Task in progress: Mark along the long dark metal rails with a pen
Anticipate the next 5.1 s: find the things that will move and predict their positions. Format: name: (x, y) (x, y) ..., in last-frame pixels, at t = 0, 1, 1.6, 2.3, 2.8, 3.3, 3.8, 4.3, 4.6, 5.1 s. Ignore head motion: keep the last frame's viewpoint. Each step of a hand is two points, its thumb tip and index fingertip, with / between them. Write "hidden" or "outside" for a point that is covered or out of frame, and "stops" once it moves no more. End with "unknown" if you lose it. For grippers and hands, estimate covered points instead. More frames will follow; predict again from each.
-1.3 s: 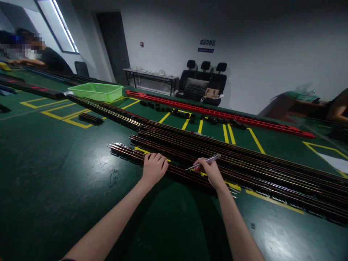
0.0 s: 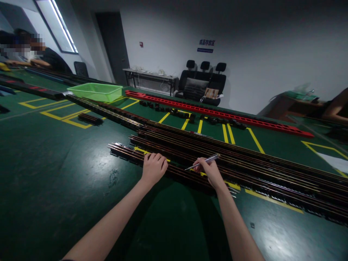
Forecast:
silver marking pen: (203, 162) (203, 162) (200, 161) (186, 157) (194, 159) (201, 161) stops
short dark metal rail with copper strips: (170, 170) (170, 170) (167, 168) (157, 164) (159, 164) stops
right hand: (197, 159)/(194, 166) (197, 158)/(194, 166) (194, 158)/(191, 163) (180, 155)/(178, 160) (188, 158)/(185, 162) (195, 159)/(191, 164) stops

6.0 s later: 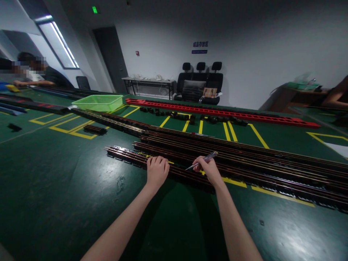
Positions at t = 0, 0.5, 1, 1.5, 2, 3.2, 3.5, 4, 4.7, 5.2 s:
silver marking pen: (202, 161) (202, 161) (202, 161) (203, 161) (201, 159) (196, 158) (198, 160) (205, 161) stops
short dark metal rail with copper strips: (163, 169) (163, 169) (163, 169) (163, 169) (163, 169) (152, 164) stops

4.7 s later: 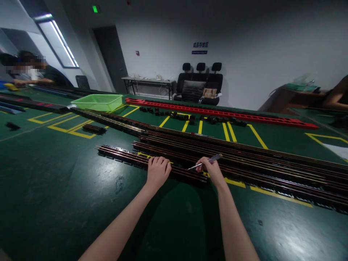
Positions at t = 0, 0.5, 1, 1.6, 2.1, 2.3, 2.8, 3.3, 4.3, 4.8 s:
silver marking pen: (206, 162) (206, 163) (206, 162) (206, 162) (205, 162) (205, 162) (205, 162) (205, 163) (196, 162) (200, 162)
short dark metal rail with copper strips: (151, 164) (151, 164) (151, 164) (151, 164) (151, 164) (151, 164) (151, 164) (151, 164) (143, 162) (143, 162)
right hand: (200, 159)/(197, 165) (200, 159)/(197, 165) (200, 159)/(197, 165) (199, 158)/(197, 165) (199, 158)/(197, 165) (199, 158)/(197, 165) (199, 159)/(197, 165) (199, 159)/(197, 165) (191, 160)/(188, 165) (194, 161)/(191, 166)

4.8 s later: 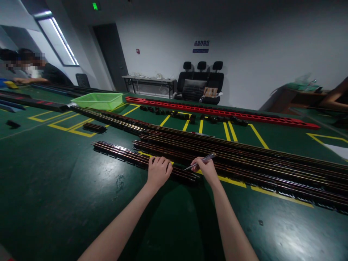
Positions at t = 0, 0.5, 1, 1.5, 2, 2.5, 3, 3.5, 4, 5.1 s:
silver marking pen: (201, 162) (205, 163) (207, 163) (207, 162) (207, 162) (207, 163) (206, 163) (206, 163) (206, 163) (211, 157)
right hand: (195, 160)/(192, 165) (200, 161)/(197, 166) (201, 160)/(199, 166) (200, 160)/(198, 165) (201, 159)/(198, 165) (201, 159)/(198, 165) (201, 158)/(198, 166) (202, 158)/(199, 166) (202, 158)/(198, 165) (205, 152)/(200, 156)

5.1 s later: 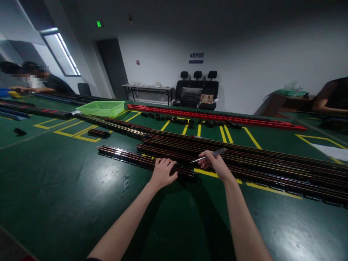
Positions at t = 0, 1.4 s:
silver marking pen: (209, 156) (213, 183)
short dark metal rail with copper strips: (147, 162) (194, 180)
left hand: (177, 171)/(176, 164) (190, 178)/(189, 165)
right hand: (204, 151)/(199, 156) (206, 184)/(210, 180)

